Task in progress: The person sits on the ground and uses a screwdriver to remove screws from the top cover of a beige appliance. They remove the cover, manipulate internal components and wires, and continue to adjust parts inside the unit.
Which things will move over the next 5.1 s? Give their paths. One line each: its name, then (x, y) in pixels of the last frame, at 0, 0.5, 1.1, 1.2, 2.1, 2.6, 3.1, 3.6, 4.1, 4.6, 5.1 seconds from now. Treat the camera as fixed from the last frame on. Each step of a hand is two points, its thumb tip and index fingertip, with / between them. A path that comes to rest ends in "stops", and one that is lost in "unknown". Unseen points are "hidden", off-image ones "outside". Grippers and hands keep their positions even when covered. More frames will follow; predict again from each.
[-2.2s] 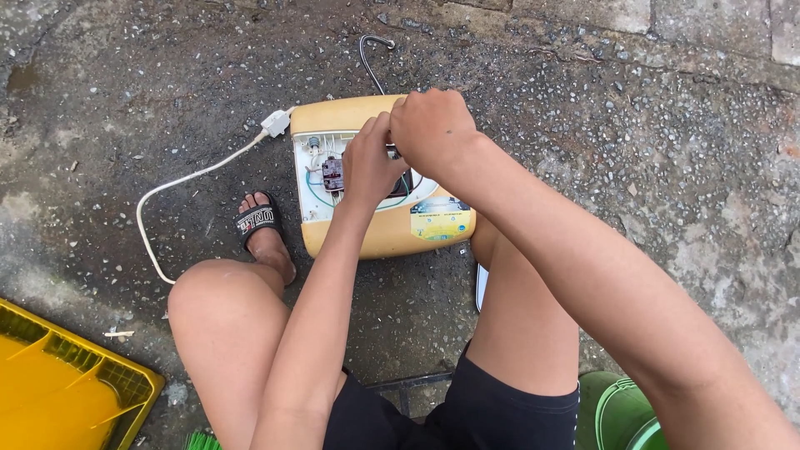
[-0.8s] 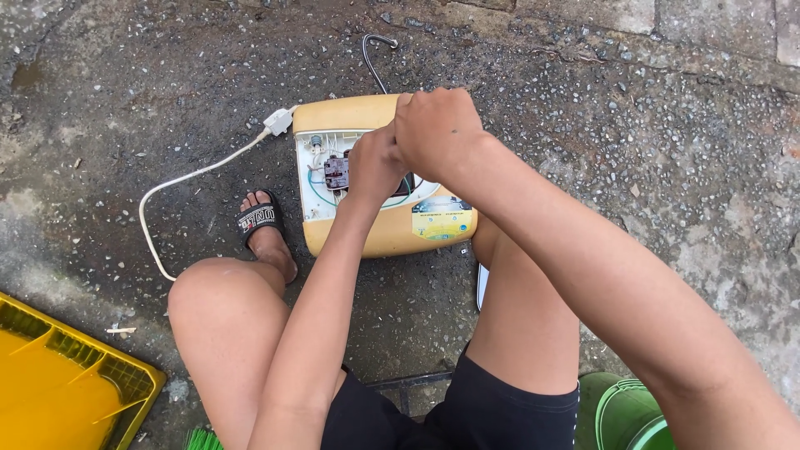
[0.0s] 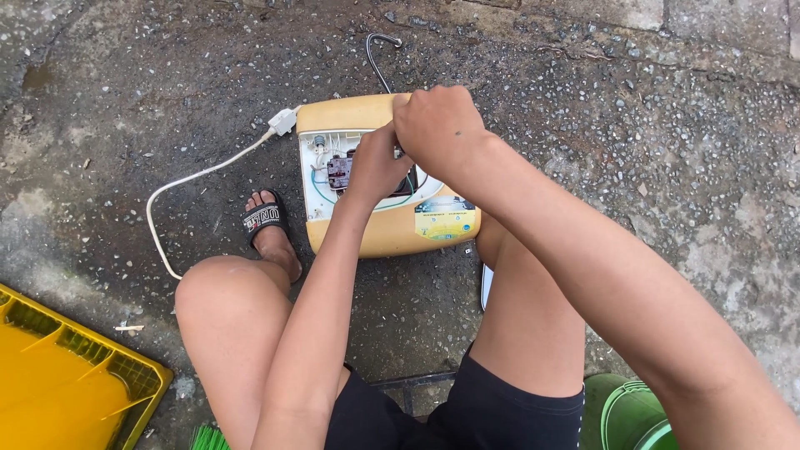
orange and blue screwdriver: hidden (403, 132) (378, 107) (356, 89) (221, 94) (201, 130) (227, 127) (259, 125) (245, 109) (203, 108) (194, 109)
green wire: (328, 198) (328, 198) (328, 198) (328, 198) (328, 198) (328, 198) (328, 198) (328, 198) (328, 198) (349, 222) (346, 235)
left hand: (410, 158)/(411, 141) (411, 154)/(410, 130) (405, 123)/(386, 118) (389, 103)/(370, 100) (223, 82)/(242, 81) (178, 126)/(189, 117) unknown
right hand: (415, 124)/(422, 116) (432, 136)/(393, 94) (452, 168)/(446, 141) (443, 171)/(441, 143) (482, 160)/(479, 149) (517, 277)/(511, 276) (502, 276)/(497, 273) (620, 172)/(617, 165) (413, 191)/(426, 191) (418, 212)/(431, 220) (407, 251)/(435, 247)

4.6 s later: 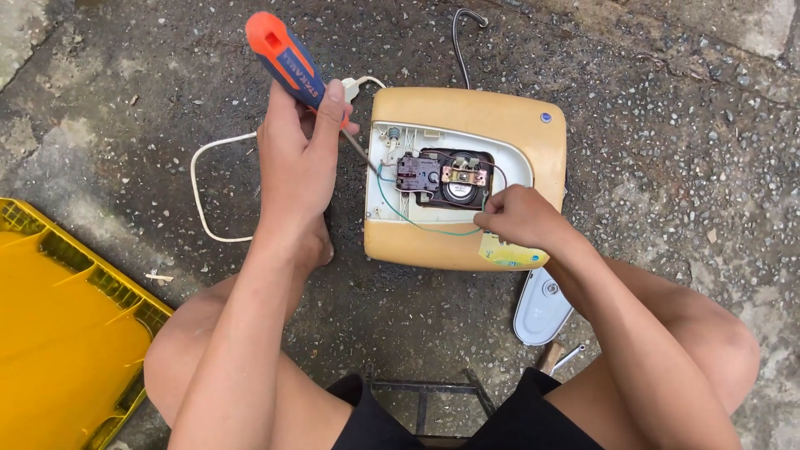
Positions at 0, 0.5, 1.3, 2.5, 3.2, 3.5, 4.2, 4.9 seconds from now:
orange and blue screwdriver: (304, 81) (293, 81) (366, 103) (430, 240) stops
green wire: (412, 222) (401, 231) (383, 202) stops
left hand: (337, 94)/(335, 93) (322, 95)/(324, 85) (386, 123)/(374, 109) (405, 244)/(416, 225) stops
right hand: (484, 222)/(495, 233) (461, 260)/(490, 260) (482, 167)/(480, 164) (486, 156)/(483, 153) (487, 156)/(482, 152) (486, 156)/(482, 151) (507, 172)/(507, 163) (459, 156)/(462, 153)

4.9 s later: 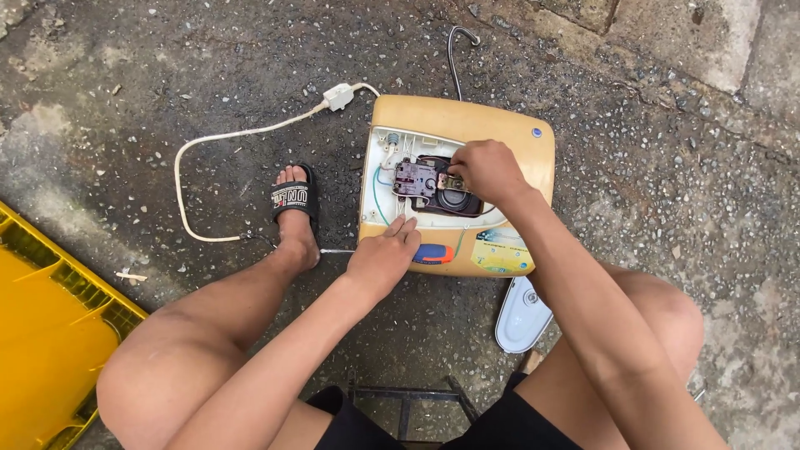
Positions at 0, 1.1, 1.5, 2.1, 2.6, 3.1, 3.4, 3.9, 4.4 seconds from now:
orange and blue screwdriver: (424, 254) (424, 250) (358, 174) (360, 138) (383, 147) (384, 149) (397, 152) (391, 153) (385, 153)
left hand: (400, 252)/(410, 240) (393, 248)/(407, 233) (339, 200)/(332, 183) (369, 159)/(351, 143) (395, 156)/(388, 146) (398, 159)/(393, 152) (409, 167)/(402, 158) (401, 170)/(397, 158) (392, 180)/(390, 171)
right hand: (456, 170)/(458, 167) (421, 186)/(420, 151) (424, 196)/(422, 156) (423, 194)/(417, 156) (424, 196)/(419, 158) (423, 197)/(420, 160) (420, 193)/(423, 156) (391, 149)/(413, 147) (395, 188)/(386, 169)

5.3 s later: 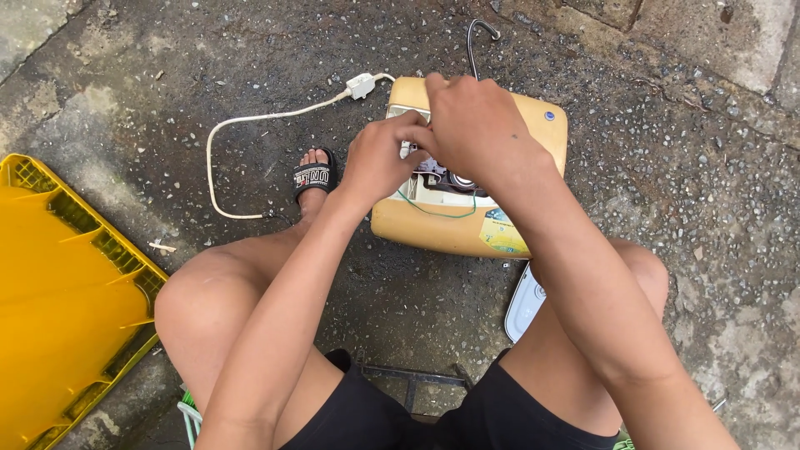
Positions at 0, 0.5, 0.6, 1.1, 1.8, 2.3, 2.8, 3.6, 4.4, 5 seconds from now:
orange and blue screwdriver: (409, 124) (414, 122) (416, 134) (418, 122) (274, 62) (270, 51) (335, 65) (369, 95) (391, 112) (383, 111)
left hand: (416, 154)/(424, 137) (422, 149)/(408, 134) (420, 156)/(415, 129) (411, 149)/(412, 129) (306, 89)/(295, 68) (304, 77)/(291, 57) (364, 100)/(356, 76) (389, 120)/(375, 104) (404, 124)/(393, 108) (397, 122)/(390, 111)
right hand: (416, 135)/(445, 106) (421, 127)/(441, 114) (430, 142)/(428, 116) (425, 146)/(409, 90) (396, 161)/(396, 157) (390, 152)/(395, 148) (663, 282)/(671, 274) (675, 237)/(676, 227) (484, 112)/(475, 100) (493, 119)/(485, 106)

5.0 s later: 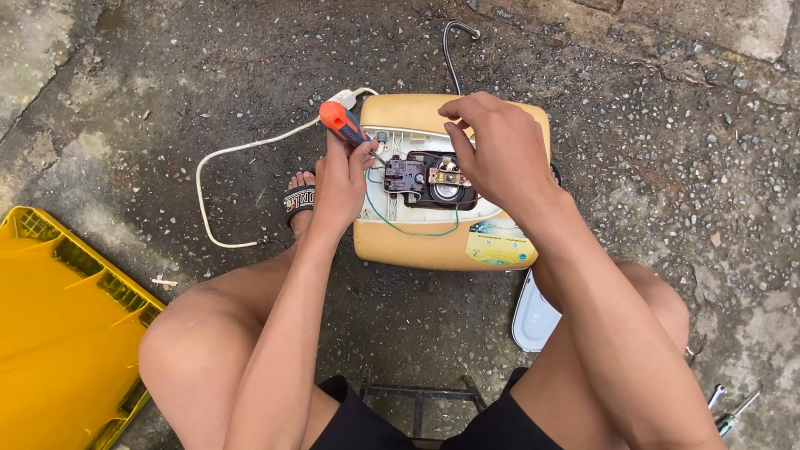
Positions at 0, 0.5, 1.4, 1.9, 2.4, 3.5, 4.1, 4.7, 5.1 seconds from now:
orange and blue screwdriver: (350, 131) (374, 136) hidden hidden hidden hidden (347, 118) (190, 62) (186, 58)
left hand: (364, 141)/(359, 130) (388, 149)/(372, 139) (383, 158)/(387, 131) (394, 162)/(385, 153) (389, 164)/(390, 134) (397, 160)/(391, 151) (370, 142)/(356, 125) (229, 88)/(208, 67) (226, 84)/(207, 71)
right hand: (454, 128)/(445, 115) (423, 128)/(420, 112) (381, 134)/(377, 126) (395, 152)/(393, 128) (389, 145)/(396, 119) (389, 149)/(405, 120) (446, 177)/(442, 160) (384, 174)/(383, 175) (383, 167)/(383, 166)

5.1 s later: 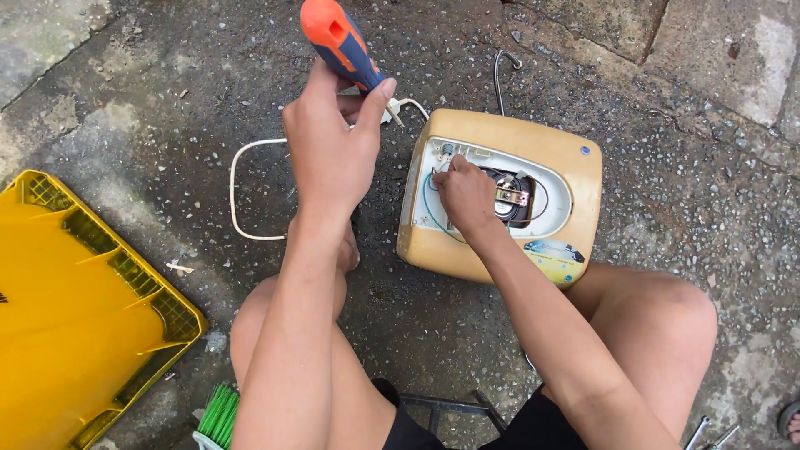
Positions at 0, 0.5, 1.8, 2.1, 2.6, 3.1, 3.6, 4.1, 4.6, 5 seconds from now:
orange and blue screwdriver: (352, 60) (369, 61) (467, 121) (485, 132) (427, 113) (413, 106) (444, 111) (494, 110) (482, 123) (450, 162)
dark purple thermostat with white wire: (480, 201) (480, 201) (480, 201) (480, 201) (466, 192) (463, 188) (515, 183) (697, 182) (654, 299) (539, 302)
left hand: (383, 92)/(367, 75) (401, 91)/(389, 71) (482, 150)/(472, 128) (497, 151)/(485, 135) (441, 133)/(431, 117) (430, 124)/(419, 107) (460, 129)/(448, 115) (507, 141)/(499, 123) (488, 150)/(487, 132) (457, 177)/(452, 160)
right hand: (442, 182)/(440, 181) (445, 180)/(448, 182) (655, 294)/(651, 288) (779, 185)/(783, 178) (472, 204)/(473, 178) (470, 206)/(479, 178) (514, 209)/(525, 171) (666, 206)/(701, 160) (630, 296)/(641, 298) (528, 306)/(542, 311)

